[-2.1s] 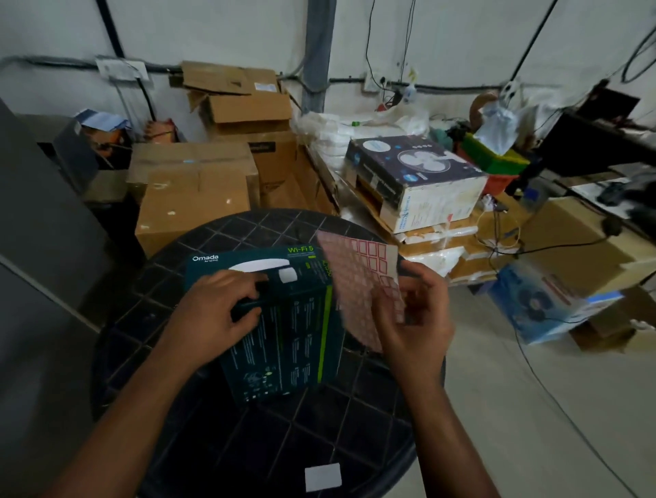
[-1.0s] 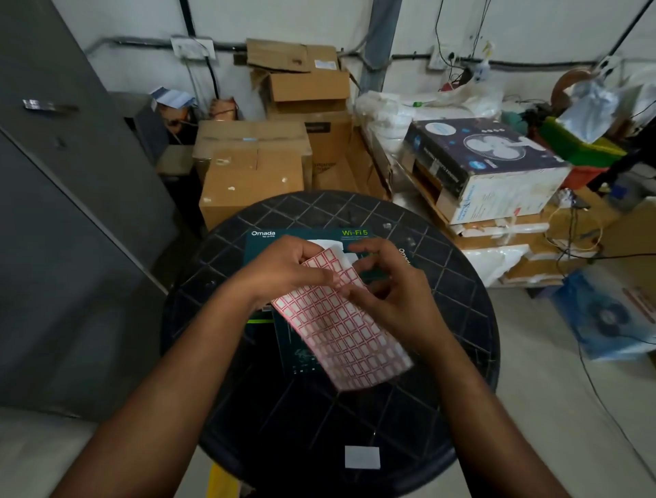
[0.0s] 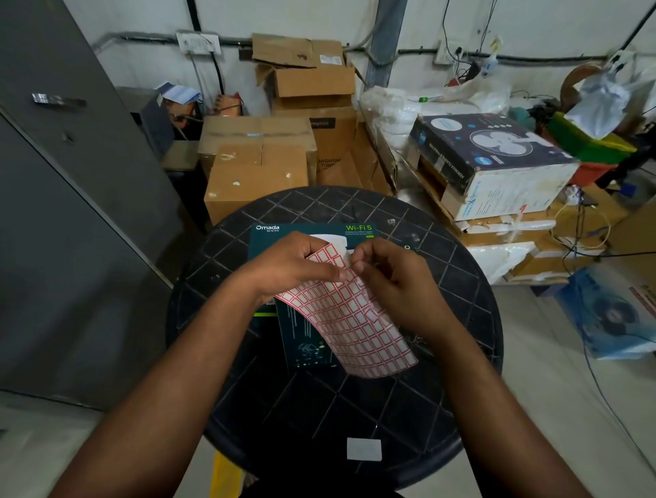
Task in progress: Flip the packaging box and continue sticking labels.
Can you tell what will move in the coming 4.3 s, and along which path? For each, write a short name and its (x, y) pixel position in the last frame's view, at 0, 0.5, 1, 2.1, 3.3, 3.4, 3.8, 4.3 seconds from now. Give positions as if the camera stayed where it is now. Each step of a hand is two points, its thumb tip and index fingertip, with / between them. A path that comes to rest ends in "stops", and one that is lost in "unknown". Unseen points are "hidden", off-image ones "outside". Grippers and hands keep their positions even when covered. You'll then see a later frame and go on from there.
sheet of red-bordered labels: (344, 313) (347, 316) (347, 319) (431, 331) (411, 362) stops
green Omada Wi-Fi box: (304, 339) (304, 339) (304, 339) (360, 297) (342, 298) (337, 300) (333, 311) (327, 316)
small red-bordered sticker: hidden (355, 270) (364, 259) hidden hidden hidden (354, 276) (347, 280)
left hand: (342, 273)/(342, 272) (340, 276)/(344, 273) (338, 280)/(343, 278) (354, 276)/(354, 253) (322, 275)/(337, 254) (323, 279)/(333, 258) (341, 292)/(340, 266) (341, 287)/(340, 267)
right hand: (358, 263)/(353, 266) (360, 264)/(349, 272) (369, 254)/(352, 261) (455, 322)/(481, 299) (364, 280)/(369, 234) (346, 280)/(352, 240) (364, 280)/(354, 271) (347, 286)/(344, 274)

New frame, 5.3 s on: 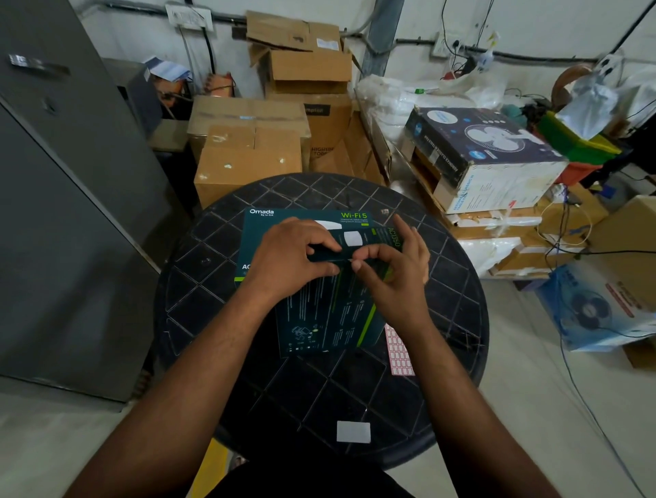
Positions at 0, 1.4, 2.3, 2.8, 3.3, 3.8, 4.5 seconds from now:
small red-bordered sticker: (354, 262) (349, 255) (351, 249) (348, 243) (348, 246) (348, 248) (351, 252)
left hand: (339, 270)/(341, 247) (338, 268)/(339, 245) (338, 261)/(339, 239) (336, 256)/(336, 237) (335, 257)/(337, 237) (336, 261)/(339, 240) (332, 258)/(334, 249)
right hand: (352, 262)/(354, 256) (353, 255)/(372, 237) (354, 251)/(377, 236) (349, 244)/(379, 223) (358, 243)/(352, 238) (352, 245)/(354, 228) (361, 253)/(362, 242)

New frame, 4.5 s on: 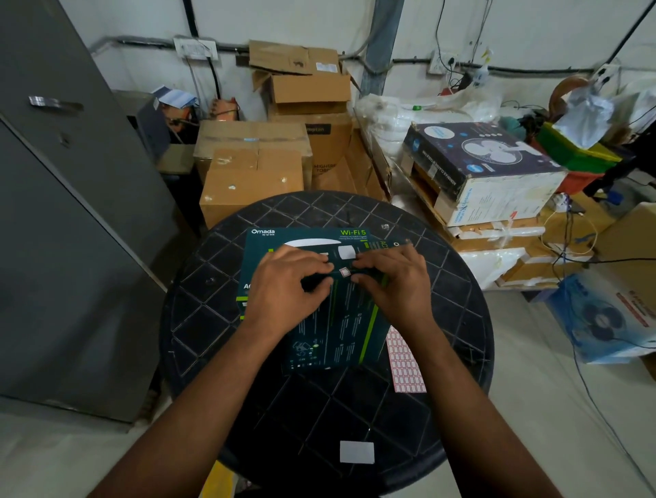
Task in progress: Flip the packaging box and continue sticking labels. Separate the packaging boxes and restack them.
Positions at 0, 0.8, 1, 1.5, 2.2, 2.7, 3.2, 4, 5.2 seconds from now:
green Omada Wi-Fi box: (333, 311) (341, 306) (340, 305) (343, 308) (358, 311) (358, 315) (354, 310) (327, 321) (347, 275)
left hand: (327, 278)/(329, 269) (302, 281)/(303, 267) (283, 284)/(282, 269) (281, 289)/(285, 273) (358, 282)/(354, 275) (356, 285)/(346, 280) (352, 300)/(339, 243) (263, 313)/(250, 267) (259, 308)/(254, 268)
right hand: (356, 272)/(356, 262) (380, 270)/(383, 263) (401, 269)/(400, 259) (408, 277)/(411, 256) (411, 278)/(410, 262) (410, 280)/(409, 264) (411, 284)/(410, 260) (346, 325)/(348, 274) (426, 279)/(438, 277)

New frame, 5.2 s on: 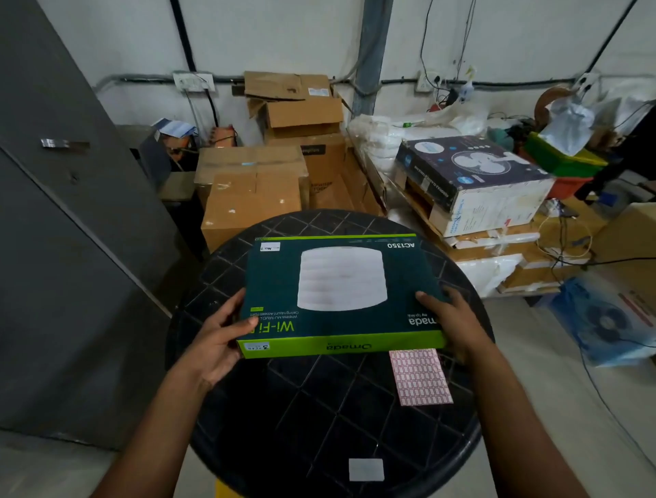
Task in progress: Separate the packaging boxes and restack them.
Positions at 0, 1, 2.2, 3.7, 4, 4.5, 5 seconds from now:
green Omada Wi-Fi box: (341, 293) (439, 254) (425, 264) (420, 263) stops
green Omada Wi-Fi box: (310, 268) (310, 268) (310, 268) (303, 274) (307, 294) (346, 325) (325, 329)
left hand: (261, 329)/(255, 290) (409, 251)/(392, 245) (408, 288)/(396, 272) (228, 268)/(212, 238) (221, 264)/(217, 236) (351, 311)/(326, 227) (303, 312)/(299, 284)
right hand: (419, 291)/(431, 289) (485, 280)/(489, 271) (461, 294)/(462, 283) (363, 290)/(385, 268) (376, 300)/(389, 260) (331, 299)/(321, 246) (355, 317)/(345, 272)

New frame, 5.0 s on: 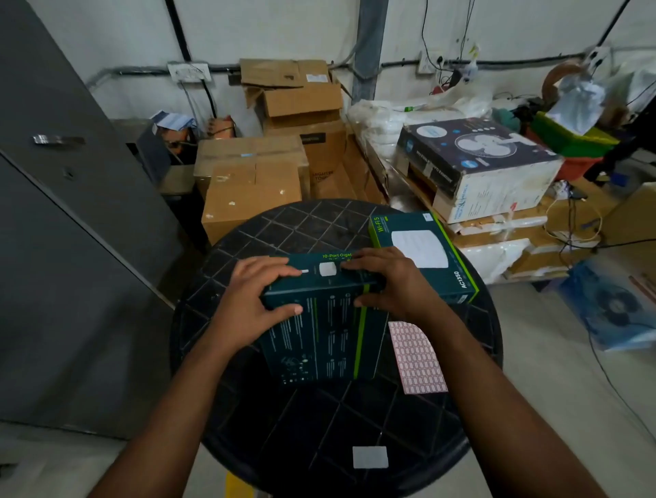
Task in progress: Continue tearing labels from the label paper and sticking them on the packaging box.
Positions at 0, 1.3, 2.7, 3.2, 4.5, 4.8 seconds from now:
sheet of red-bordered labels: (417, 358) (430, 291) (330, 303) (317, 309) (322, 283) (324, 300)
green Omada Wi-Fi box: (323, 319) (350, 308) (298, 346) stops
left hand: (301, 303)/(297, 274) (341, 280)/(329, 261) (318, 271)/(322, 264) (309, 266)/(317, 249) (296, 248)/(301, 232) (302, 249)/(304, 230)
right hand: (354, 306)/(344, 261) (428, 303)/(434, 295) (333, 272)/(325, 254) (329, 275)/(320, 255) (319, 246)/(319, 243) (324, 245)/(316, 255)

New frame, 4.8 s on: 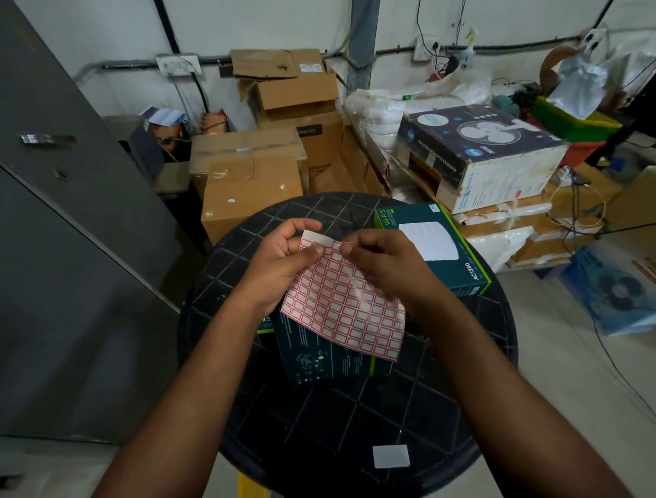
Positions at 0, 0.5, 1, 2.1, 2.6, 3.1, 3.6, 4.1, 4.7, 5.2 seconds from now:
sheet of red-bordered labels: (344, 301) (336, 293) (347, 302) (354, 311) (357, 313) (346, 293) (358, 280) (361, 276) (354, 309) (350, 308)
left hand: (321, 249)/(322, 228) (323, 250)/(321, 227) (331, 252)/(331, 248) (324, 253)/(329, 247) (339, 264)/(340, 263) (322, 263)/(331, 267) (321, 263)/(331, 266) (321, 260)/(328, 259) (320, 256)/(332, 262) (327, 258)/(324, 254)
right hand: (345, 244)/(337, 254) (339, 245)/(336, 255) (345, 242)/(339, 246) (347, 256)/(340, 262) (347, 263)/(338, 264) (336, 261)/(340, 241) (328, 265)/(332, 257) (332, 259)/(334, 253) (352, 256)/(347, 262) (346, 252)/(339, 258)

